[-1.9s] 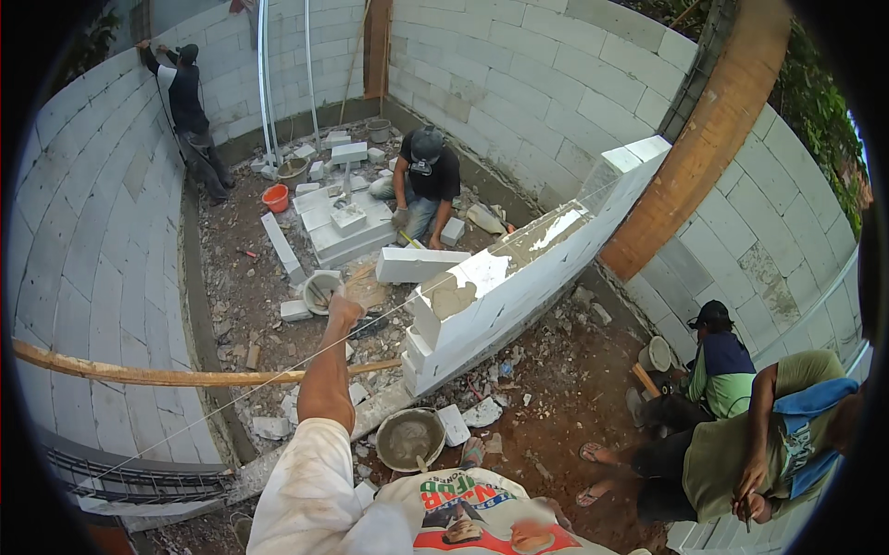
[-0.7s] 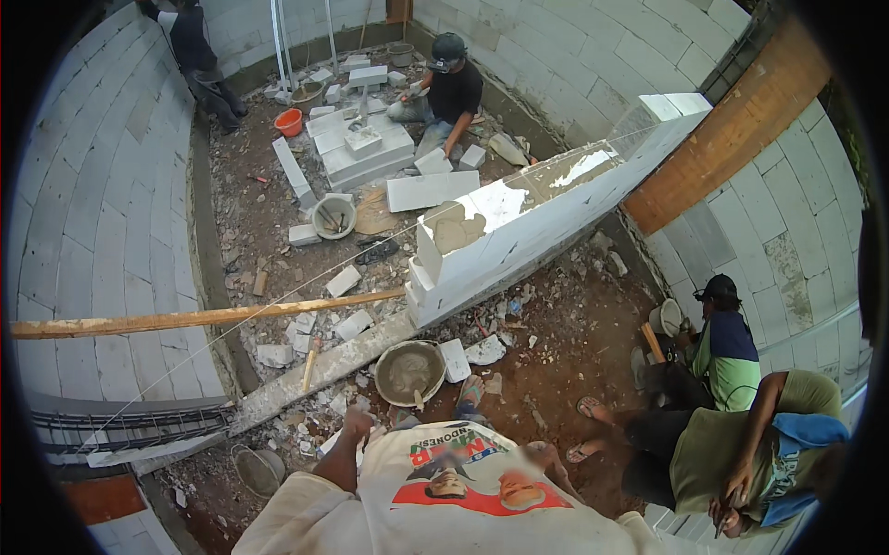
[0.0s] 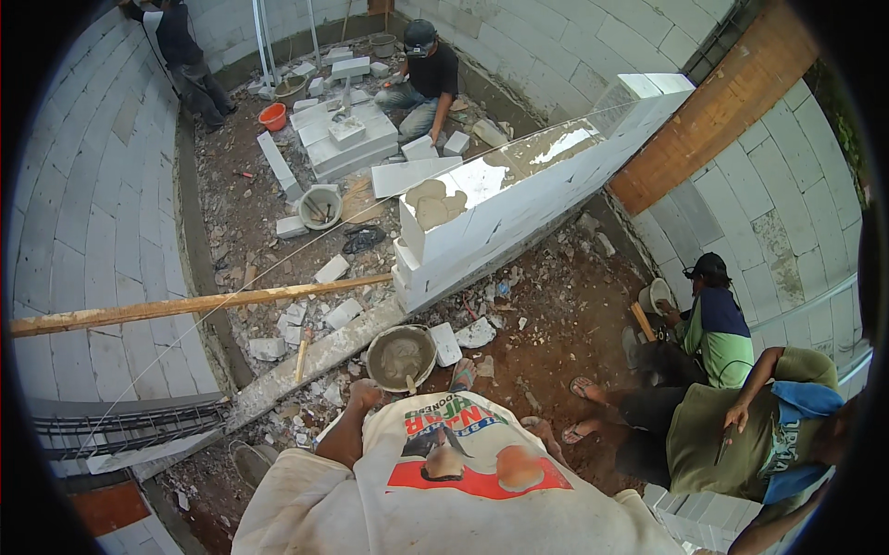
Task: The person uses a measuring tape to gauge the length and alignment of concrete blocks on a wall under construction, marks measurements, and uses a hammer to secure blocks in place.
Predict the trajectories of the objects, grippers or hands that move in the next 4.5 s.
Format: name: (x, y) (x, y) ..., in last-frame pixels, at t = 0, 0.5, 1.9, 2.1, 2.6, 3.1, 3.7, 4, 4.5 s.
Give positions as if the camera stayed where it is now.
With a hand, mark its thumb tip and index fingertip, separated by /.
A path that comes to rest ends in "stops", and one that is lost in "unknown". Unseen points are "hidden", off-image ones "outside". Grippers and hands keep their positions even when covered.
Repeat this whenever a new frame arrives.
short white concrete block: (420, 148) (420, 148) (441, 55) (429, 91) (430, 161) (441, 164) (419, 166) stops
left hand: (381, 392)/(379, 390) (376, 400)/(373, 400) (386, 449)/(388, 448) (411, 483)/(413, 483) (377, 318)/(348, 305) (431, 226)/(381, 172) (419, 232)/(387, 191) (420, 231)/(386, 189) (424, 231)/(389, 181)
right hand: (520, 428)/(518, 420) (520, 420)/(519, 416) (469, 39)/outside (453, 66)/(401, 34) (443, 137)/(388, 117) (468, 128)/(456, 77) (474, 204)/(470, 182) stops

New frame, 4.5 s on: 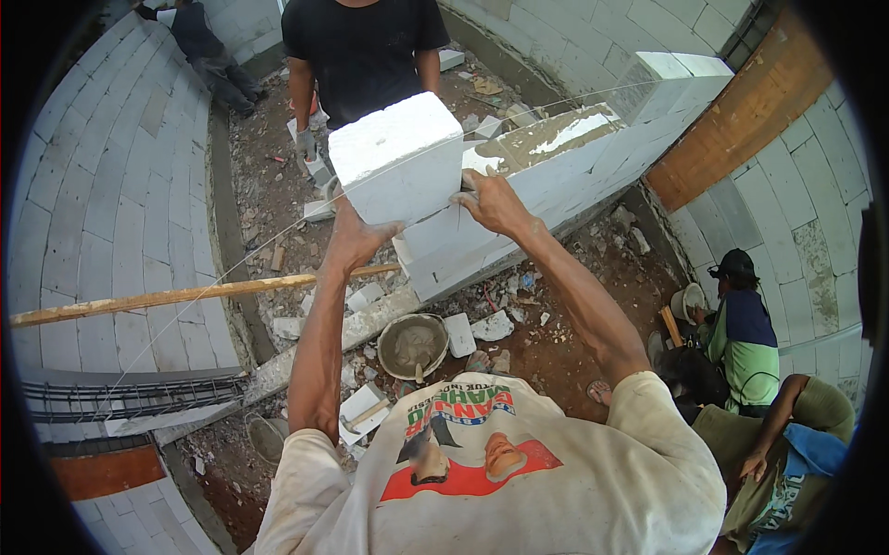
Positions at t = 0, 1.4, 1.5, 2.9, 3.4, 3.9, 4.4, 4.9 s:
short white concrete block: (397, 160) (414, 190) (414, 190) (414, 190) (414, 190) (417, 156) (429, 161) (431, 161)
claw hammer with wooden handle: (363, 416) (363, 416) (363, 416) (346, 423) (380, 367) (432, 171) (374, 103) (382, 119)
left hand: (402, 229)/(368, 177) (403, 427)/(389, 415) (410, 431)/(393, 418) (432, 429)/(412, 440) (374, 390)/(360, 383) (391, 216)/(341, 131) (394, 204)/(348, 137) (400, 206)/(350, 138)
right hand: (456, 198)/(457, 176) (472, 446)/(478, 453) (485, 438)/(491, 447) (387, 429)/(391, 424) (413, 384)/(414, 367) (490, 249)/(502, 168) (451, 170)/(438, 100) (452, 179)/(434, 114)

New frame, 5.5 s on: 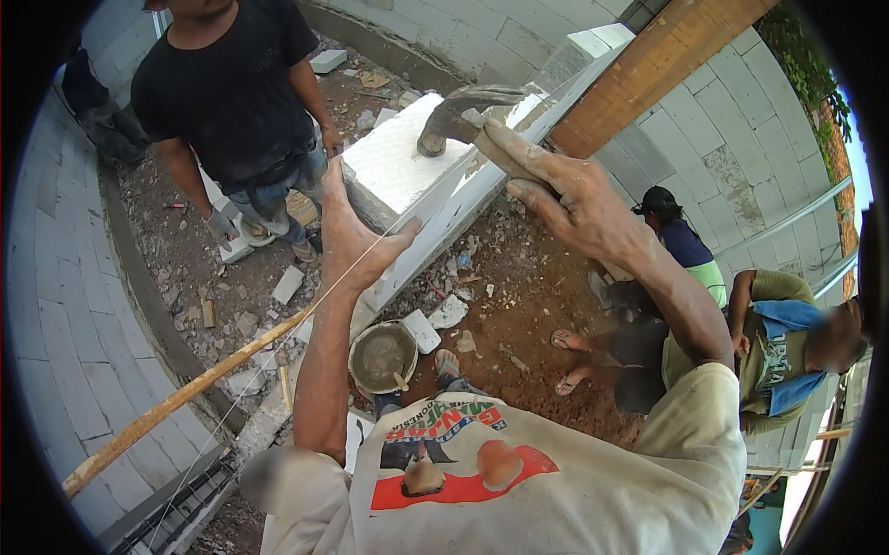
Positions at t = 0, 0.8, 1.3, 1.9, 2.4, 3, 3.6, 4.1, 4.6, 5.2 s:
short white concrete block: (406, 166) (409, 165) (408, 168) (396, 168) (391, 172) (393, 172) (389, 174) (359, 171) stops
claw hammer with wooden handle: (497, 144) (506, 137) (505, 142) (520, 133) (504, 137) (505, 143) (573, 146) (541, 367) (522, 467) (508, 468)
left hand: (413, 221)/(334, 157) (411, 223)/(337, 155) (410, 225)/(333, 156) (408, 228)/(334, 157) (404, 232)/(330, 161) (403, 231)/(329, 161) (402, 231)/(330, 158) (388, 326)/(368, 305) (525, 364)/(521, 346) (536, 388)/(528, 380)
right hand: (523, 188)/(504, 125) (536, 186)/(519, 123) (537, 186)/(517, 125) (542, 176)/(531, 120) (531, 182)/(514, 127) (536, 188)/(517, 132) (554, 197)/(558, 147) (499, 381)/(503, 378) (482, 459)/(482, 461) (489, 457)/(488, 457)

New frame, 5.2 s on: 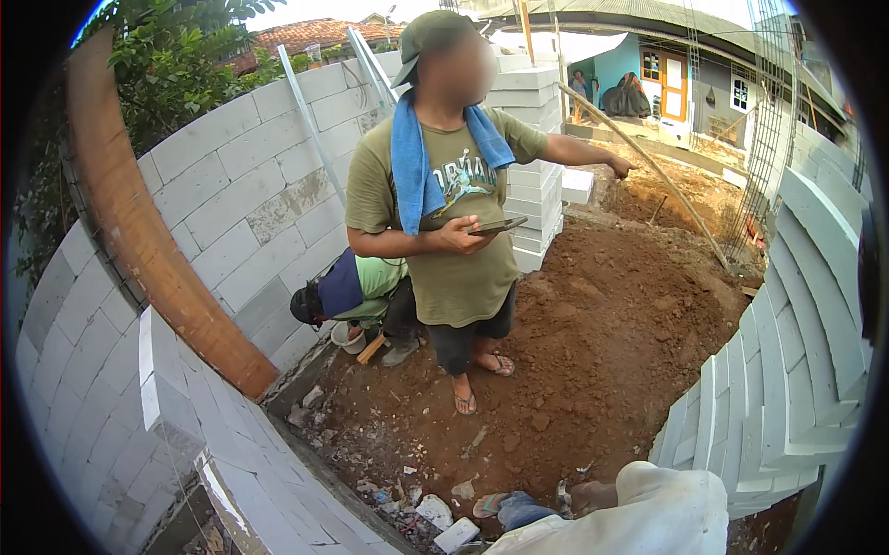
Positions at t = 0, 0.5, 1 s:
claw hammer with wooden handle: (567, 498) (561, 481) (512, 472)
left hand: (475, 498)/(472, 495) outside (473, 542)/(460, 531)
right hand: (567, 487)/(569, 483) (572, 494)/(575, 491) (529, 478)/(529, 478)

